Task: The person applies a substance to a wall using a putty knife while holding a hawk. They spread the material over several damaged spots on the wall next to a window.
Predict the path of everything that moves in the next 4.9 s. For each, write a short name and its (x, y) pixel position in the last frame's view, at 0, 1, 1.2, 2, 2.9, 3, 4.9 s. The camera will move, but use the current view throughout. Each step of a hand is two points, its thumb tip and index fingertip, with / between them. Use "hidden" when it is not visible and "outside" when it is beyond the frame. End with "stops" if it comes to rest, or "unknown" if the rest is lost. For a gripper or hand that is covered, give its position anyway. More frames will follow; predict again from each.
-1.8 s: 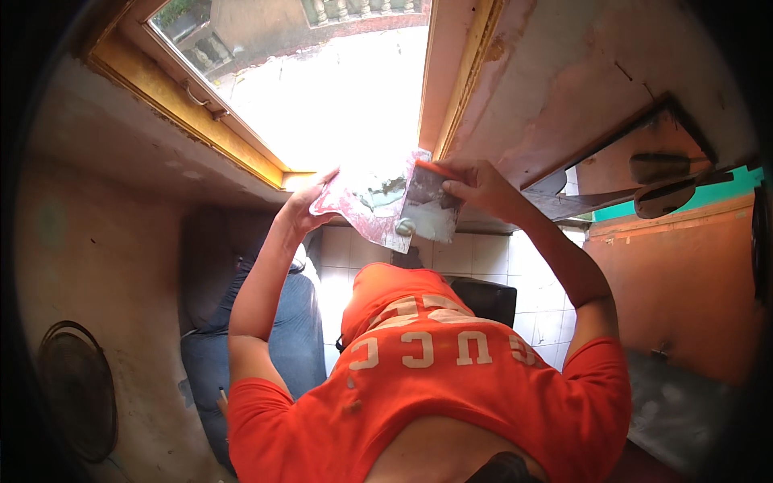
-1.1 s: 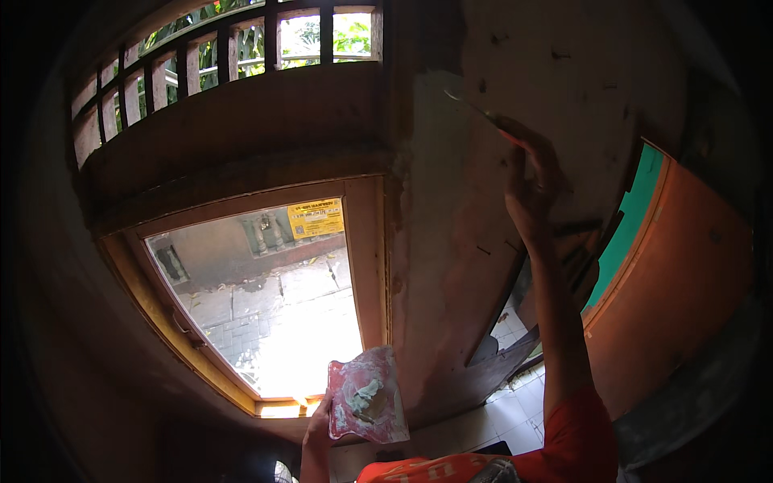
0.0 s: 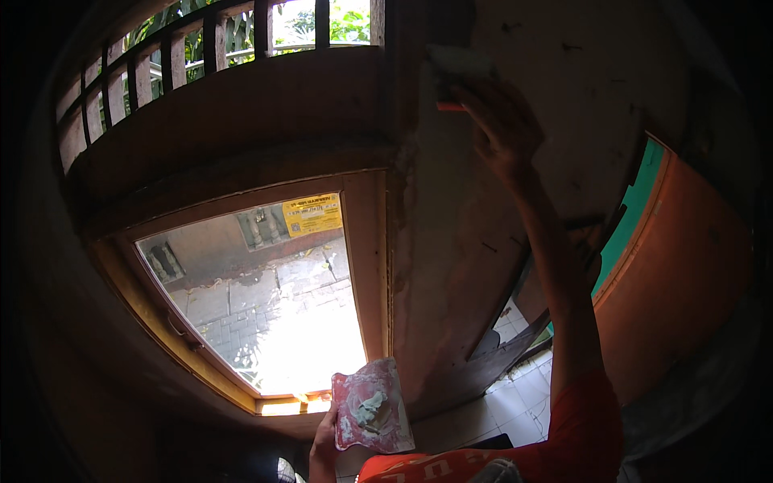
red plastic hawk with putty: (371, 407) hidden hidden (379, 415) (359, 381) (356, 381) (356, 397)
putty knife with orange handle: (459, 78) (453, 112) (452, 132) (443, 200) (420, 371) (420, 373) hidden
right hand: (481, 113)/(463, 89) (464, 142)/(450, 121) (461, 158)/(450, 140) (455, 222)/(439, 208) (442, 378)/(431, 378) (443, 378)/(432, 379) (434, 3)/outside

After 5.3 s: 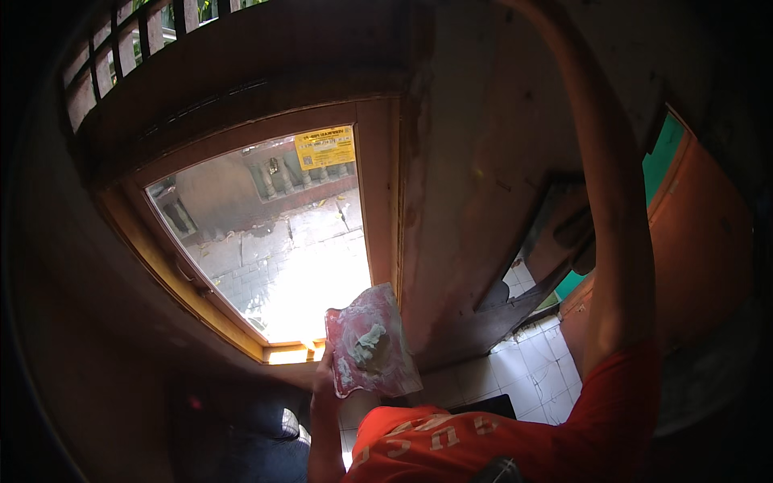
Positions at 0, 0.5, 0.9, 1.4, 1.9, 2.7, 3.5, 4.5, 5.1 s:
red plastic hawk with putty: (371, 343) (375, 347) (379, 345) (377, 344) (386, 341) (389, 341) (372, 317) (364, 317) (325, 304)
putty knife with orange handle: hidden outside outside (406, 7) (425, 24) (426, 62) (443, 289) (441, 269) (511, 180)
left hand: (327, 343)/(353, 334) (334, 343)/(360, 335) (337, 340)/(364, 334) (338, 339)/(364, 333) (344, 338)/(371, 332) (350, 336)/(374, 329) (321, 304)/(344, 294) (310, 314)/(336, 304) (273, 311)/(300, 298)
right hand: outside outside outside outside outside (447, 50)/(429, 24) (462, 279)/(470, 276) (471, 279)/(467, 272) (511, 198)/(508, 181)

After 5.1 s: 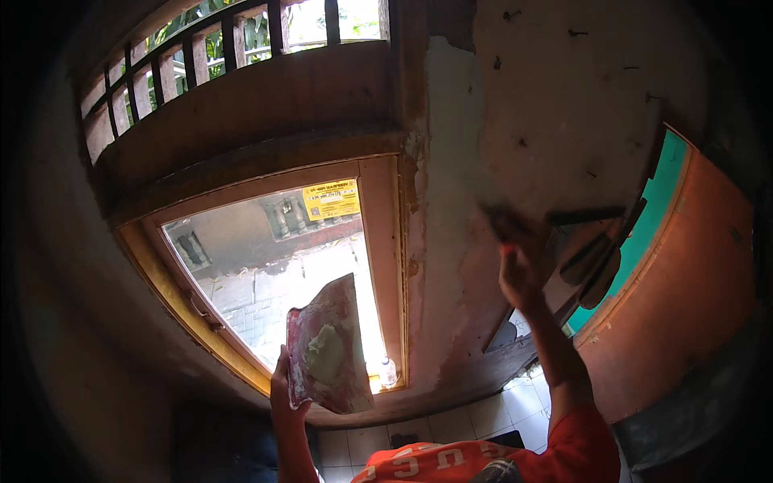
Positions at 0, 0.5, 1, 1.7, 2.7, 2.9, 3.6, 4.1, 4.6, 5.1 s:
red plastic hawk with putty: (329, 347) (339, 361) (342, 364) (336, 372) (342, 380) (344, 380) (348, 382) (335, 383) (336, 359) (339, 366)
putty knife with orange handle: (499, 225) (463, 66) (462, 82) (454, 132) (451, 222) (452, 255) (488, 73) (450, 91) (385, 336) (390, 337)
left hand: (279, 351)/(305, 340) (295, 356)/(319, 347) (301, 360)/(326, 351) (294, 368)/(319, 358) (300, 376)/(325, 366) (302, 376)/(327, 368) (304, 377)/(329, 370) (293, 375)/(318, 369) (290, 349)/(315, 344) (295, 350)/(318, 345)
right hand: (499, 242)/(495, 226) (483, 100)/(459, 76) (474, 121)/(446, 92) (464, 156)/(440, 131) (453, 239)/(435, 222) (457, 265)/(442, 251) (503, 110)/(492, 87) (467, 129)/(451, 103) (405, 351)/(408, 347) (405, 363)/(403, 353)

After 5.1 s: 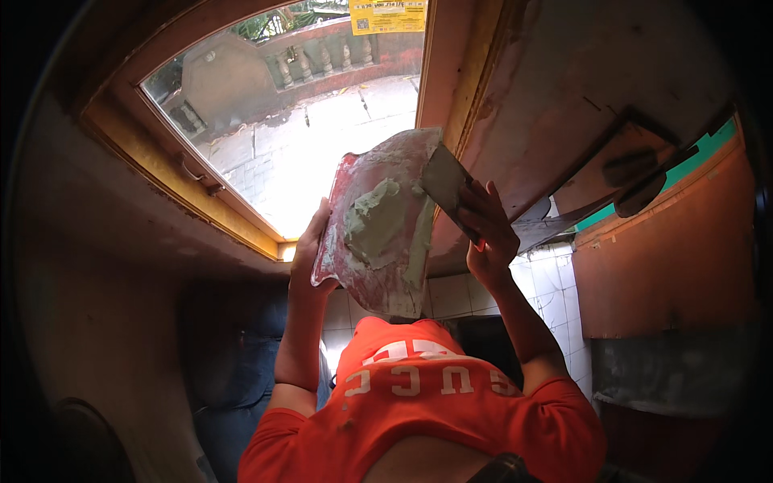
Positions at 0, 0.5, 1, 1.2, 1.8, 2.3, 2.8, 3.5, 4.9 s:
red plastic hawk with putty: (378, 222) (369, 245) (377, 270) (373, 274) (373, 278) (369, 277) (377, 269) (363, 254) (364, 276)
putty knife with orange handle: (452, 190) (472, 165) (446, 181) (442, 200) (433, 247) (421, 284) (444, 195) (461, 243) (472, 219)
left hand: (321, 203)/(352, 195) (313, 212)/(337, 208) (328, 231)/(348, 229) (329, 237)/(348, 232) (340, 256)/(358, 254) (336, 258)/(354, 255) (334, 251)/(356, 242) (325, 260)/(333, 241) (304, 260)/(328, 250)
right hand: (469, 225)/(463, 211) (502, 157)/(498, 133) (459, 162)/(442, 144) (450, 181)/(435, 165) (441, 232)/(427, 218) (429, 260)/(415, 246) (467, 194)/(466, 184) (483, 262)/(491, 258) (484, 201)/(470, 178)

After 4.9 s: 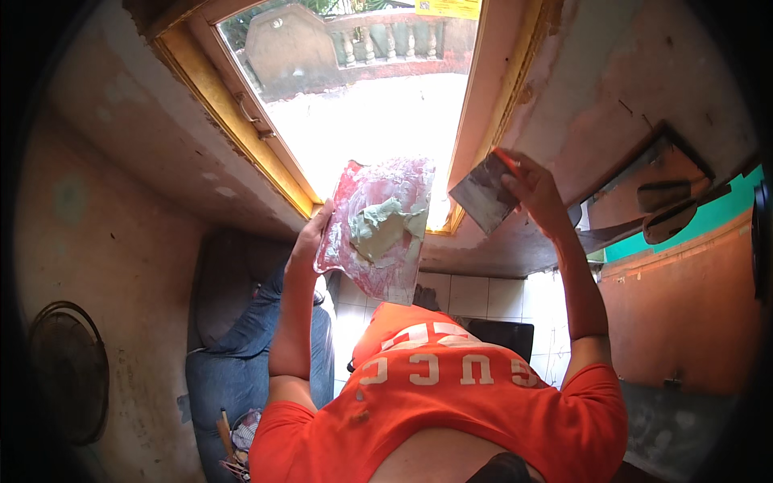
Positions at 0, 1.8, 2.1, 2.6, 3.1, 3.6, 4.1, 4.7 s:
red plastic hawk with putty: (378, 228) (448, 188) (441, 188) (428, 204) (423, 208) (422, 211) stops
putty knife with orange handle: (488, 192) (543, 149) (589, 103) outside hidden outside outside outside
left hand: (327, 199)/(352, 197) (394, 170)/(422, 166) (392, 175)/(419, 168) (383, 192)/(410, 182) (378, 196)/(407, 190) (377, 194)/(408, 191) stops
right hand: (501, 177)/(493, 155) (571, 144)/(555, 117) (622, 119)/(621, 90) (649, 15)/outside unknown

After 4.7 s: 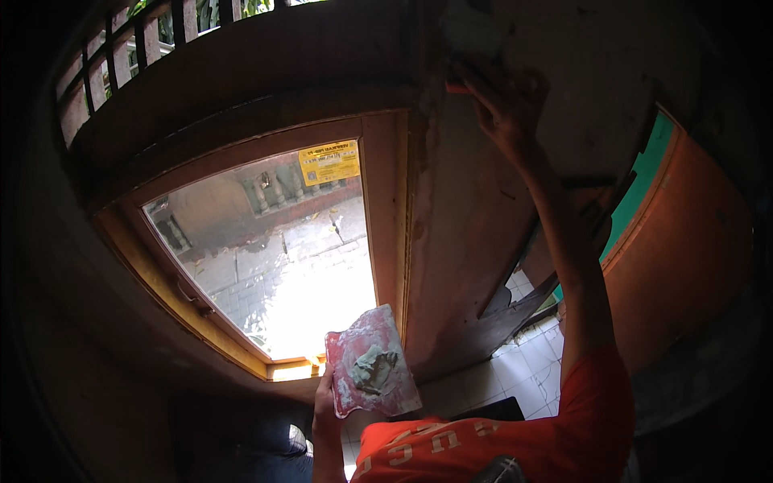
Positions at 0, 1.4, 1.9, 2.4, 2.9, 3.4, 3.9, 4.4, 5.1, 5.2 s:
red plastic hawk with putty: (372, 365) hidden hidden (376, 363) (371, 363) (373, 363) (373, 362) (374, 360) (378, 346) (375, 340)
putty knife with orange handle: (475, 65) (464, 131) (475, 167) (474, 29) (468, 53) (465, 119) (460, 148) (519, 214) (438, 318) (443, 320)
right hand: (483, 93)/(463, 68) (469, 156)/(455, 133) (478, 179)/(467, 170) (494, 47)/(479, 33) (487, 81)/(465, 62) (472, 138)/(456, 122) (465, 165)/(453, 146) (510, 233)/(512, 214) (470, 324)/(452, 320) (481, 328)/(457, 325)

